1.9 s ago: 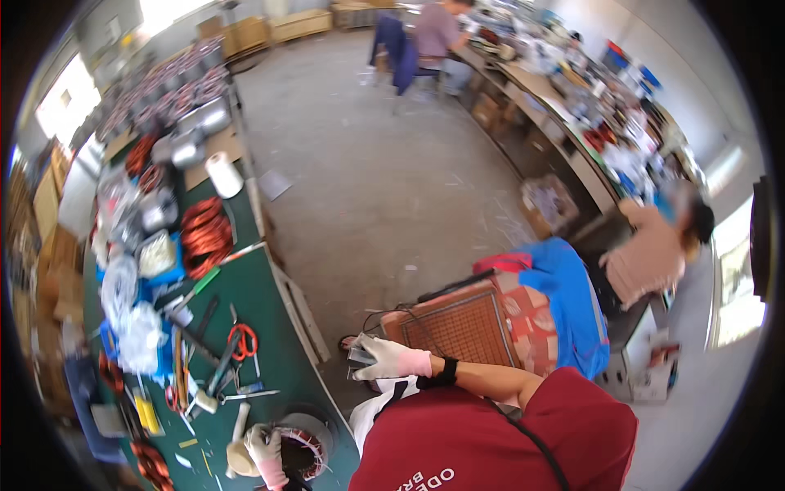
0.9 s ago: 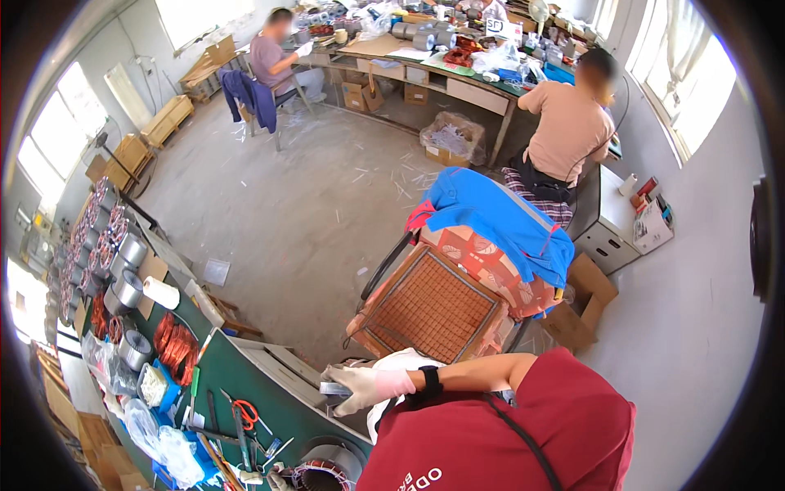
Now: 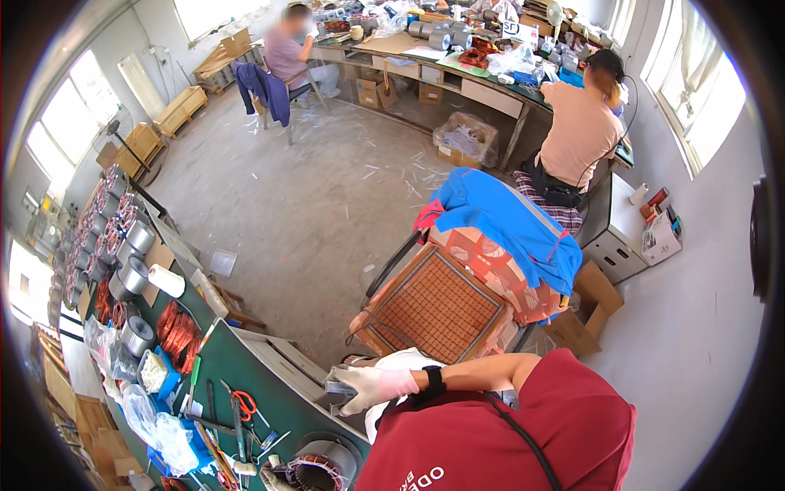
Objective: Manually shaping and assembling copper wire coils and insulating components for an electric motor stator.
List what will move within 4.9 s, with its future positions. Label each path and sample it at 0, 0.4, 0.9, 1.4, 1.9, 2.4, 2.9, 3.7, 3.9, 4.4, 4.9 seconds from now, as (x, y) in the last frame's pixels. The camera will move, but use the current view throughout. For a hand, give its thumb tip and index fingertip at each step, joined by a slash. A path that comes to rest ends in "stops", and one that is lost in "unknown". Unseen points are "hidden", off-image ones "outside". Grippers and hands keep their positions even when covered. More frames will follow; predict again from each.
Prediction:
dark metal wire scraper: (340, 390) (339, 390) (337, 390) (333, 392) (331, 395) (330, 402) (331, 406) (292, 395) (311, 411) (326, 388) (328, 390)
left hand: (270, 460)/(268, 457) (273, 464)/(269, 461) (274, 461)/(267, 459) (277, 459)/(267, 456) (285, 462)/(271, 460) (301, 475)/(286, 476) (309, 480)/(292, 483) (299, 463)/(280, 459) (312, 463)/(300, 458) (316, 486)/(312, 481) (299, 446)/(293, 443)
right hand: (345, 414)/(334, 385) (345, 414)/(333, 387) (343, 413)/(330, 385) (340, 415)/(326, 385) (341, 419)/(326, 390) (340, 423)/(323, 396) (342, 425)/(320, 401) (284, 407)/(269, 382) (295, 410)/(287, 402) (300, 375)/(314, 394) (302, 379)/(319, 395)

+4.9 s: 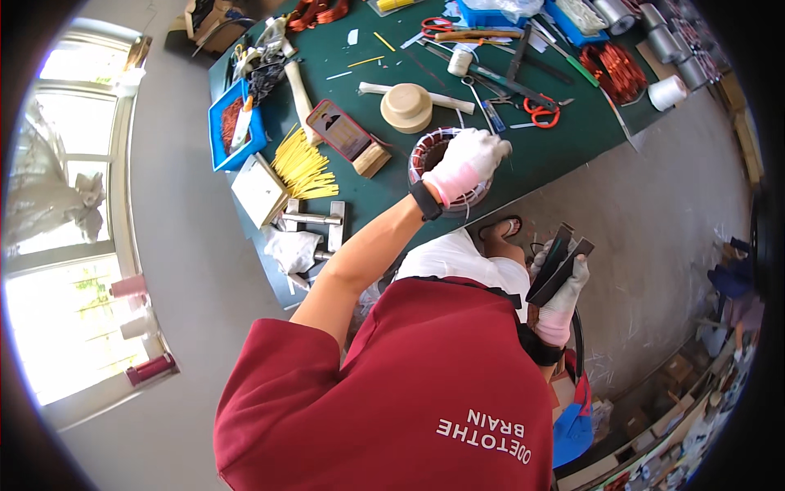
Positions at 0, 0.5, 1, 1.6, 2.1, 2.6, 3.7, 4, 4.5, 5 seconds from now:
dark metal wire scraper: (558, 265) (556, 257) (544, 267) (531, 272) (511, 256) (516, 262) (489, 243) (490, 242) stops
left hand: (491, 162)/(496, 156) (507, 243)/(525, 233) (488, 190)/(498, 183) (487, 200)/(493, 197) (483, 206)/(489, 203) (469, 193)/(477, 188) (458, 171)/(462, 171) (461, 176)/(468, 165) (464, 171)/(471, 161) (463, 171)/(470, 170)
right hand: (586, 252)/(553, 245) (585, 243)/(554, 237) (543, 249)/(551, 240) (512, 229)/(506, 222) (503, 221)/(498, 224) (516, 225)/(506, 228) (493, 216)/(508, 197) unknown

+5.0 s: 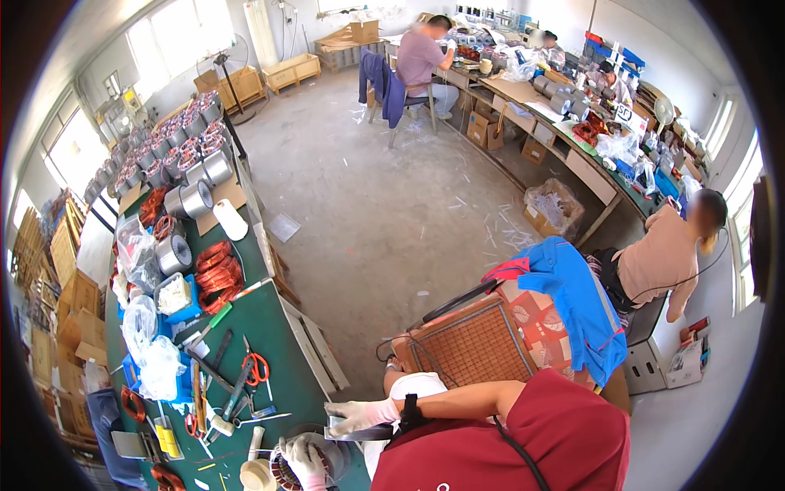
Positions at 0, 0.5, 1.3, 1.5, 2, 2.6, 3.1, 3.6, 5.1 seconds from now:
dark metal wire scraper: (361, 431) (358, 434) (357, 431) (356, 431) (352, 426) (346, 418) (364, 420) (363, 426) (359, 426)
left hand: (309, 446)/(308, 441) (306, 443)/(306, 437) (307, 444)/(309, 438) (310, 445)/(312, 440) (314, 449)/(313, 443) (327, 436)/(326, 429) (335, 438)/(332, 428) stops
right hand: (332, 434)/(323, 412) (328, 438)/(327, 420) (329, 437)/(326, 418) (330, 437)/(324, 415) (334, 435)/(322, 407) (344, 425)/(324, 411) (343, 430)/(338, 420) (336, 420)/(345, 425) (336, 427)/(345, 425)

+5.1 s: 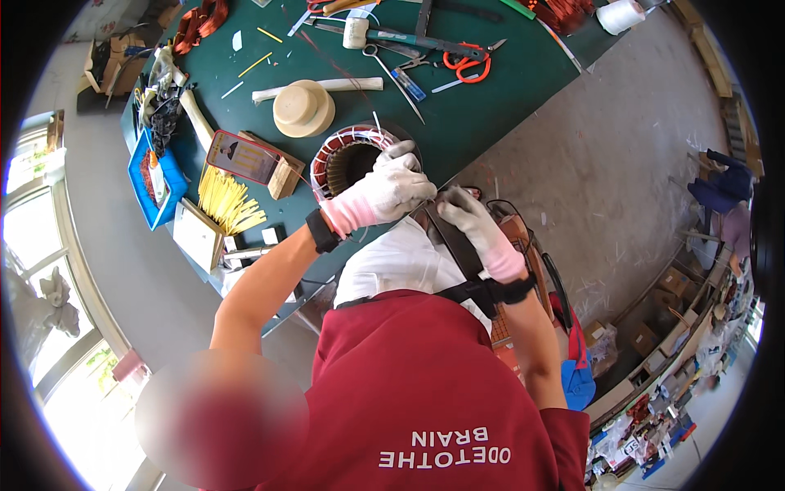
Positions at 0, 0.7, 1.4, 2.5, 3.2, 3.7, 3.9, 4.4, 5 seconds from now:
dark metal wire scraper: (453, 238) (476, 252) (459, 240) (448, 211) (505, 249) (483, 255) (478, 252) (491, 241) (498, 224)
copper-wound motor stator: (361, 169) (361, 166) (363, 166) (360, 167) (351, 197) (364, 165) (361, 166) (364, 160) (372, 163)
left hand: (413, 200)/(432, 196) (416, 199)/(432, 197) (420, 199)/(433, 194) (418, 197)/(433, 194) (287, 232)/(314, 228) (407, 171)/(385, 136) (407, 175)/(384, 143) (413, 153)/(407, 127) (452, 182)/(457, 165)
right hand: (444, 208)/(445, 215) (451, 222)/(462, 215) (449, 205)/(455, 209) (440, 213)/(450, 205) (505, 235)/(514, 224) (480, 240)/(489, 225) (475, 238)/(484, 222) (491, 224)/(495, 213) (516, 201)/(503, 191)

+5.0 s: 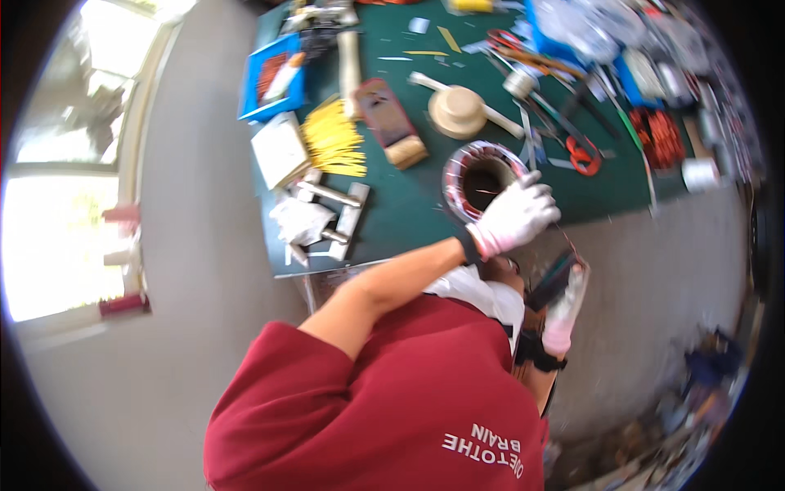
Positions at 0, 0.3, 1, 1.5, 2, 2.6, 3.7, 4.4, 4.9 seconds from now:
dark metal wire scraper: (553, 281) (533, 320) (513, 316) (524, 332) (512, 288) (510, 286) (526, 285) (517, 308) (513, 289)
left hand: (541, 228)/(553, 217) (498, 260)/(516, 260) (494, 258)/(510, 255) (491, 259)/(505, 257) (492, 241)/(503, 240) (493, 248)/(504, 244) stops
right hand: (577, 268)/(567, 258) (546, 302)/(541, 298) (507, 290)/(517, 290) (518, 291)/(522, 297) (512, 262)/(513, 267) (513, 257)/(511, 261) (510, 274)/(522, 267) (524, 273)/(510, 274) (518, 263)/(512, 264)

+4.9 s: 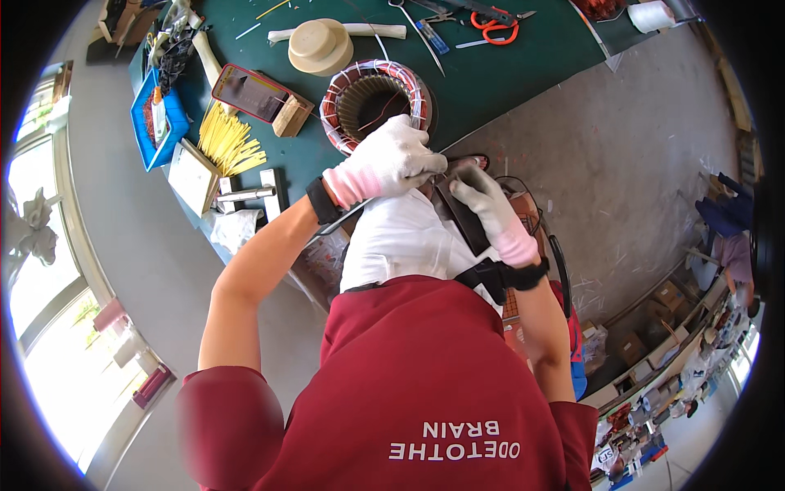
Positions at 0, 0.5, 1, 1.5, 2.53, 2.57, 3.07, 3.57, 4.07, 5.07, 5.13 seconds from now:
dark metal wire scraper: (464, 215) (455, 189) (473, 216) (480, 226) (456, 209) (455, 210) (468, 191) (482, 233) (460, 188) (483, 196) (474, 189)
right hand: (456, 184)/(452, 186) (450, 192)/(465, 179) (461, 194)/(468, 188) (459, 197)/(467, 190) (453, 179)/(448, 182) (446, 176)/(442, 179) (460, 191)/(473, 174) (464, 199)/(467, 197) (452, 191)/(461, 174) (469, 201)/(481, 188) (458, 190)/(472, 172)

